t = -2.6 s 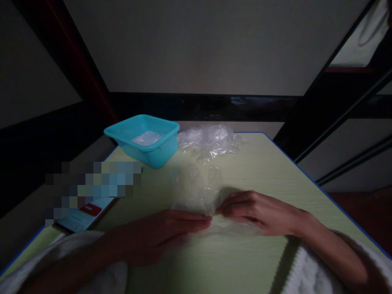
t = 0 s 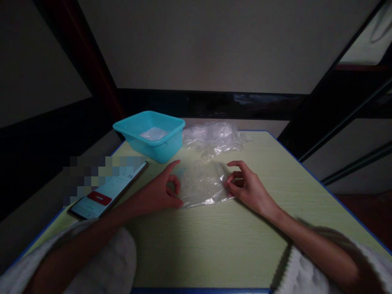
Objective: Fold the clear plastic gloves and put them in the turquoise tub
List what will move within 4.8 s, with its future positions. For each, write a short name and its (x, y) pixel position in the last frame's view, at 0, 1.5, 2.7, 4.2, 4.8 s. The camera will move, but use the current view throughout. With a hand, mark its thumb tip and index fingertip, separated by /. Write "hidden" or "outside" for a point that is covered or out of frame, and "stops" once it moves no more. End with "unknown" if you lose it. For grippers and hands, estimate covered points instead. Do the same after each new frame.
left hand: (184, 204)/(178, 163) (185, 198)/(186, 168) (197, 247)/(208, 196) (211, 259)/(221, 208) (213, 269)/(225, 216)
right hand: (225, 183)/(227, 168) (228, 182)/(223, 173) (218, 243)/(206, 192) (236, 231)/(221, 190) (239, 204)/(226, 179)

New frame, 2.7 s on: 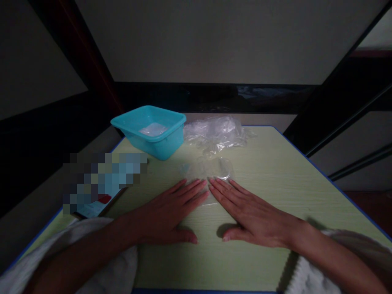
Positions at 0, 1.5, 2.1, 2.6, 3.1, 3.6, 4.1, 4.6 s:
left hand: (199, 247)/(210, 194) (214, 260)/(224, 207) (216, 271)/(228, 215) (216, 266)/(229, 216) (216, 268)/(229, 215) (219, 269)/(231, 214) (217, 270)/(233, 217) (210, 259)/(225, 217)
right hand: (221, 243)/(208, 190) (240, 231)/(224, 188) (244, 203)/(229, 176) (238, 204)/(222, 177) (236, 192)/(227, 164) (229, 209)/(218, 176) (232, 204)/(223, 178) (234, 206)/(222, 178)

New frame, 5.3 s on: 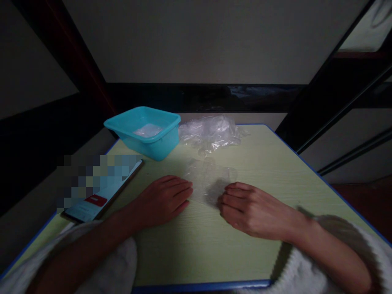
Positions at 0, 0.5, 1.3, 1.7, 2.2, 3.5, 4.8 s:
clear plastic glove: (208, 180) (209, 180) (208, 176) (207, 174) (215, 196) (200, 206) (196, 208)
left hand: (191, 198)/(193, 193) (190, 197)/(193, 192) (191, 196)/(193, 191) (183, 183)/(186, 186) (171, 186)/(181, 190) (184, 181)/(180, 183) (183, 181)/(180, 160)
right hand: (221, 214)/(227, 217) (222, 213)/(226, 217) (225, 199)/(228, 204) (236, 187)/(231, 190) (261, 189)/(260, 194) (222, 181)/(220, 177) (229, 216)/(218, 191)

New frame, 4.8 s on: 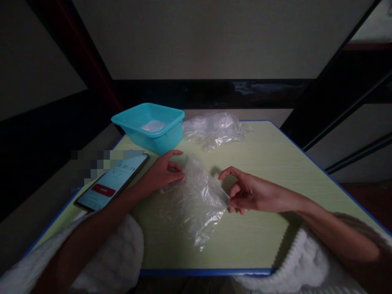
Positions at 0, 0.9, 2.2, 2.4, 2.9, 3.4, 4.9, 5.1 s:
clear plastic glove: (200, 200) (200, 206) (206, 194) (206, 194) (208, 189) (208, 184) (205, 180) (205, 180)
left hand: (187, 175)/(184, 155) (191, 173)/(187, 156) (195, 192)/(212, 191) (193, 191)/(208, 193) (187, 189)/(198, 194) (175, 178)/(184, 179) (169, 175)/(181, 173) (165, 170)/(173, 168)
right hand: (232, 208)/(221, 185) (220, 202)/(207, 171) unknown

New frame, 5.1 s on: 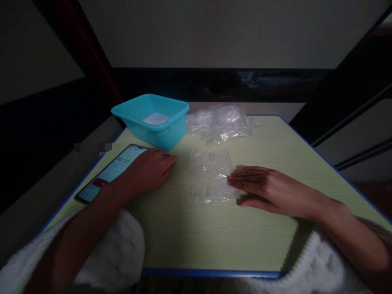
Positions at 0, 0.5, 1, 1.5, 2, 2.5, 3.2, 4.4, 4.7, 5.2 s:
clear plastic glove: (211, 176) (210, 178) (211, 179) (209, 179) (214, 178) (214, 177) (214, 176) (217, 172) (216, 174) (217, 169)
left hand: (168, 165)/(176, 163) (181, 174)/(193, 171) (169, 174)/(183, 171) (173, 164)/(183, 161) unknown
right hand: (239, 203)/(227, 186) (237, 201)/(226, 188) (239, 200)/(228, 190) (243, 198)/(230, 192) (244, 196)/(235, 194) (244, 195)/(236, 195) (244, 194)/(236, 194) (249, 190)/(245, 195) (242, 190)/(237, 191) (244, 182)/(236, 183)

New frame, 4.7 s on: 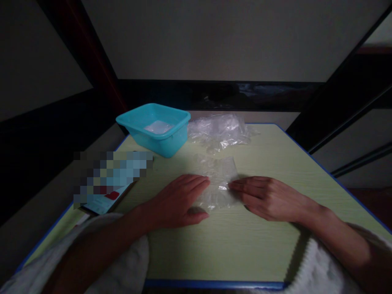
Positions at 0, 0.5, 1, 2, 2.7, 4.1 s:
clear plastic glove: (217, 181) (218, 177) (216, 178) (218, 178) (220, 185) (225, 184)
left hand: (206, 214)/(212, 184) (204, 218)/(211, 183) (198, 193)/(205, 183) (196, 180)/(193, 162) (197, 185)/(198, 170) unknown
right hand: (242, 198)/(237, 199) (244, 190)/(236, 191) (243, 194)/(238, 197) (236, 174)/(236, 168) (236, 176)/(239, 169) (238, 173)/(237, 167)

